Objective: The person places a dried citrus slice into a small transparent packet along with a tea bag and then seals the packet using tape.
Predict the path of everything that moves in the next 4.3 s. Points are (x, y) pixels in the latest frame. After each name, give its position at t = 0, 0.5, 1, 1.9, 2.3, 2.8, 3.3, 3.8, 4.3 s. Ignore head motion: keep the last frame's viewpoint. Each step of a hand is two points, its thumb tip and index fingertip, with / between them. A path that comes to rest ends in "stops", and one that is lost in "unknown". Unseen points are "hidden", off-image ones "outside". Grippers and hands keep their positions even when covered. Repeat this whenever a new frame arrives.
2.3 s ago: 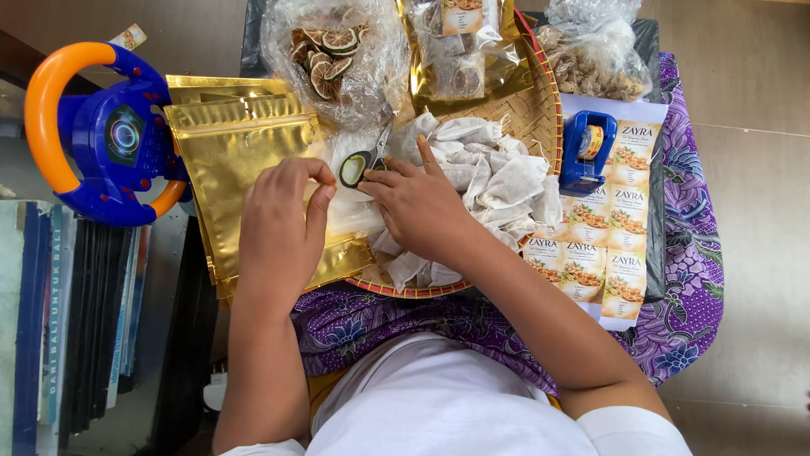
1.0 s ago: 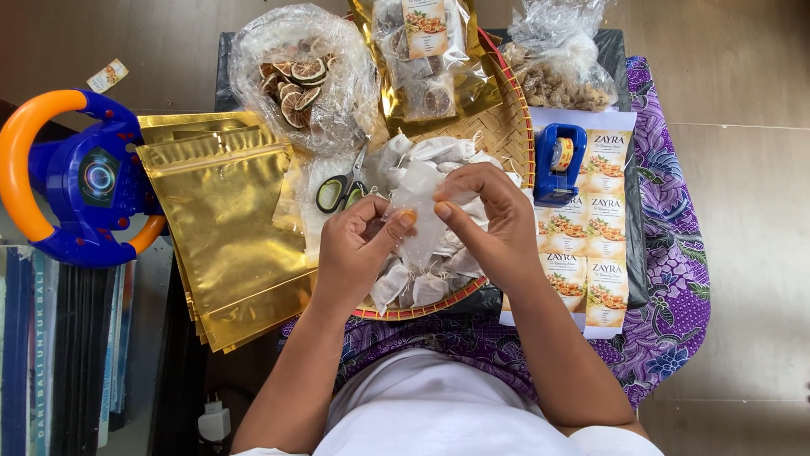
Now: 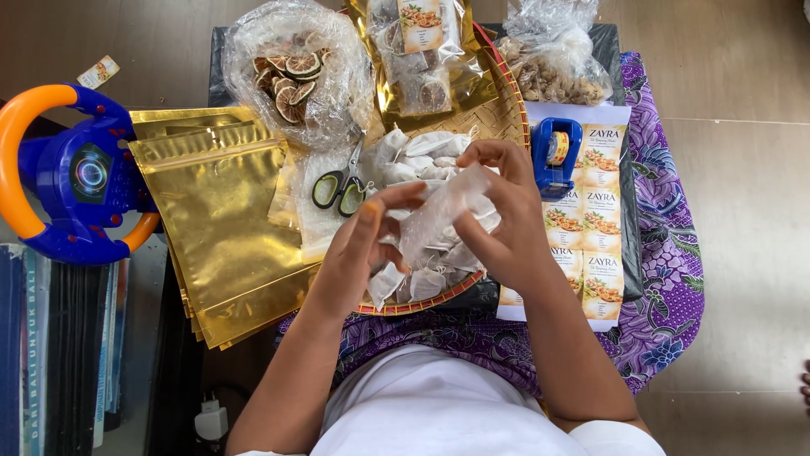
small transparent dotted packet: (440, 213) (398, 190) (358, 167) (374, 175) (392, 180) (395, 193) (402, 191) (402, 200) (410, 202)
white tea bag: hidden hidden hidden (460, 162) (452, 179) (451, 175) (455, 168) (431, 186) (416, 199)
left hand: (372, 203)/(422, 192) (382, 199)/(385, 202) (339, 186)/(341, 187) (359, 190)/(362, 199) (378, 195)/(377, 208) (386, 203)/(386, 212) (390, 203)/(391, 212) (408, 214)/(395, 184) (423, 220)/(404, 182)
right hand: (454, 205)/(458, 202) (448, 201)/(442, 190) (416, 204)/(413, 174) (473, 170)/(476, 117) (436, 199)/(466, 157) (435, 188)/(468, 155) (441, 179)/(475, 144) (425, 191)/(449, 162) (436, 187)/(442, 171)

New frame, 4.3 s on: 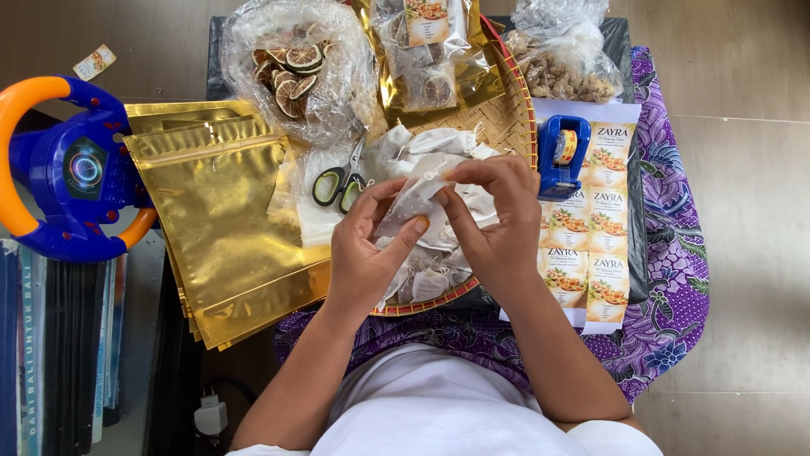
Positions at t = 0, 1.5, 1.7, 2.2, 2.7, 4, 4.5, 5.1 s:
small transparent dotted packet: (414, 203) (420, 190) (431, 182) (433, 195) (426, 207) (362, 220) (319, 208) (332, 212)
white tea bag: (420, 200) (422, 198) (434, 187) (438, 200) (431, 216) (369, 227) (330, 217) (339, 219)
left hand: (427, 222)/(408, 182) (407, 204)/(407, 201) (384, 240)/(446, 202) (432, 278)/(468, 248) (426, 227)/(416, 207) (350, 212)/(348, 213) (310, 204)/(308, 203) (323, 208)/(321, 202)
right hand: (441, 188)/(448, 172) (415, 203)/(431, 179) (425, 220)/(431, 171) (455, 211)/(448, 180) (453, 205)/(455, 191) (384, 171)/(373, 145) (299, 107)/(289, 76) (320, 127)/(311, 105)

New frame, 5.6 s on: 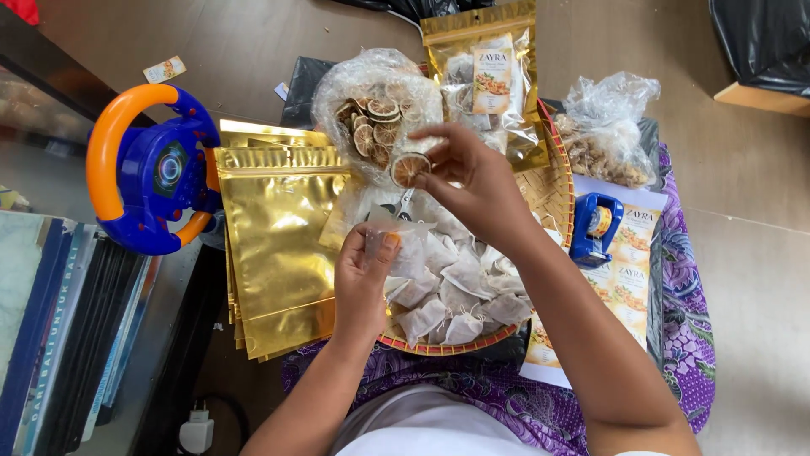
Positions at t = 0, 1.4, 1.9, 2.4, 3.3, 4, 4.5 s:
small transparent dotted packet: (396, 247) (471, 245) (469, 248) (487, 247) (355, 194) (402, 263) (392, 252)
white tea bag: (401, 255) (461, 250) (461, 253) (474, 255) (347, 199) (402, 265) (392, 255)
dried citrus slice: (410, 170) (486, 251) (480, 255) (490, 261) (358, 207) hidden hidden
left hand: (392, 238)/(385, 234) (472, 268)/(459, 215) (469, 265)/(457, 220) (490, 282)/(475, 221) (356, 210)/(346, 180) (407, 268)/(407, 254) (395, 259)/(395, 244)
right hand: (421, 182)/(417, 135) (496, 241)/(494, 233) (487, 266)/(496, 244) (504, 255)/(507, 247) (432, 181)/(431, 141) (399, 190)/(379, 188) (416, 154)/(394, 137)

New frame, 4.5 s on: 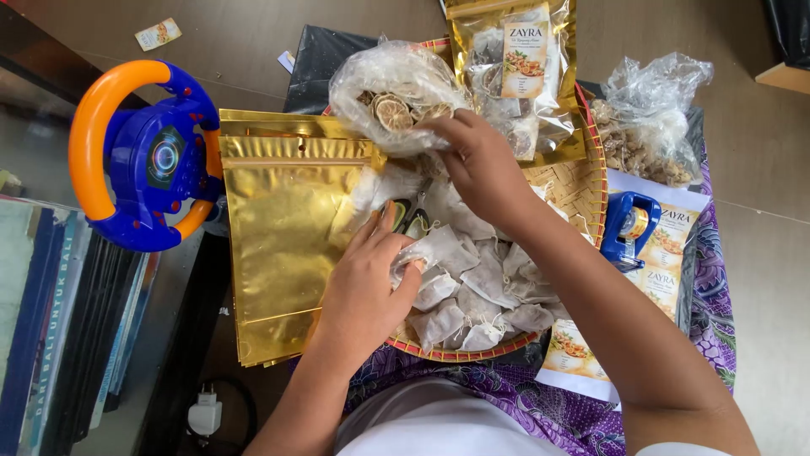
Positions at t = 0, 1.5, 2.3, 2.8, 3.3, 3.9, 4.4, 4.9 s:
small transparent dotted packet: (410, 260) (401, 269) (508, 269) (510, 273) (521, 272) (518, 280) (521, 283) (525, 288)
white tea bag: (410, 262) (401, 271) (510, 283) (512, 290) (518, 293) (517, 295) (514, 300) (522, 299)
dried citrus slice: hidden hidden (509, 275) (512, 278) (518, 285) (517, 288) (514, 297) (522, 296)
clear plastic bag of dried citrus slices: (399, 99) (390, 133) stops
left hand: (413, 267)/(413, 250) (402, 277)/(400, 261) (517, 278)/(516, 265) (513, 266)/(515, 265) (524, 279)/(526, 266) (510, 273)/(511, 256) (504, 271)/(474, 248) (517, 274)/(508, 253)
right hand: (438, 148)/(415, 129) (440, 200)/(400, 168) (524, 256)/(524, 249) (522, 266)/(533, 250) (532, 280)/(540, 278) (528, 279)/(538, 267) (536, 286)/(570, 248) (540, 283)/(561, 263)

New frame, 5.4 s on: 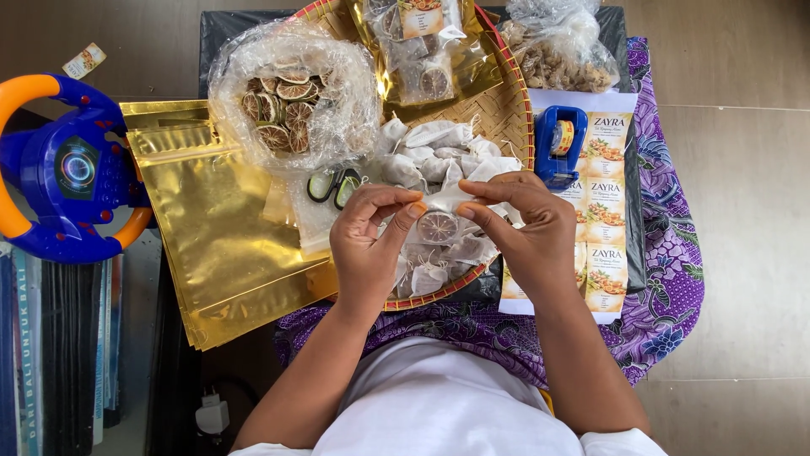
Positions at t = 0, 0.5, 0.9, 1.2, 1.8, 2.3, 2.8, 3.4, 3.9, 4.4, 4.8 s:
small transparent dotted packet: (438, 222) (435, 221) (432, 214) (433, 213) (432, 210) (432, 205) (422, 186) (428, 204) (426, 202) (431, 201) (433, 201)
white tea bag: (438, 228) (435, 225) (434, 218) (434, 217) (432, 212) (432, 209) (422, 186) (428, 202) (426, 202) (431, 201) (433, 201)
dried citrus slice: (438, 227) (435, 222) (438, 218) (437, 217) (435, 208) (433, 205) hidden hidden hidden hidden hidden
left hand: (425, 202)/(416, 197) (416, 200)/(414, 198) (436, 221)/(425, 178) (432, 220)/(424, 187) (430, 214)/(415, 186) (431, 207)/(417, 185) (415, 207)/(418, 177) (420, 207)/(430, 196) (423, 205)/(428, 197) stops
right hand: (457, 208)/(467, 184) (462, 202)/(461, 195) (469, 196)/(468, 192) (471, 194)/(467, 181) (446, 216)/(449, 190) (442, 222)/(451, 198) (440, 216)/(425, 187) (459, 201)/(442, 206) (457, 204)/(459, 190) (577, 156)/(574, 153) (578, 158)/(569, 167)

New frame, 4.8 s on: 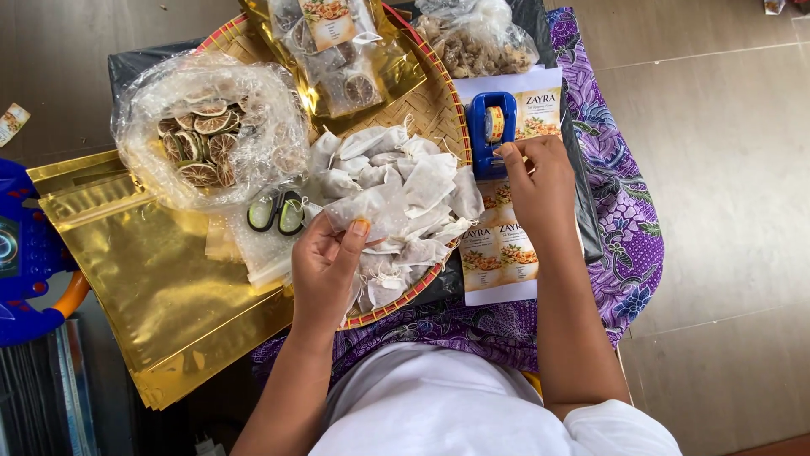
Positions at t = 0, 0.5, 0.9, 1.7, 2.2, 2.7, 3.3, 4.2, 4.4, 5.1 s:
small transparent dotted packet: (367, 213) (365, 209) (466, 225) (485, 221) (485, 222) (486, 221) (427, 191) (380, 199) stops
white tea bag: (367, 213) (365, 209) (466, 225) (485, 221) (485, 222) (486, 221) (427, 191) (380, 199) stops
piece of clear tape: (497, 149) (497, 146) (494, 144) (495, 162) (492, 167) (492, 176) (471, 168) (384, 220) (382, 222) (383, 213)
left hand: (361, 221)/(367, 213) (362, 219)/(368, 212) (469, 229)/(461, 204) (488, 231)/(475, 210) (488, 232)/(475, 210) (487, 231)/(477, 209) (410, 195)/(412, 187) (374, 215)/(380, 189) stops
right hand: (509, 142)/(505, 151) (504, 145)/(500, 150) (500, 146)/(500, 149) (504, 165)/(502, 174) (497, 169)/(498, 177) (493, 179)/(495, 180) (475, 168)/(477, 165) (389, 218)/(410, 180) (384, 224)/(410, 211) (382, 215)/(390, 202)

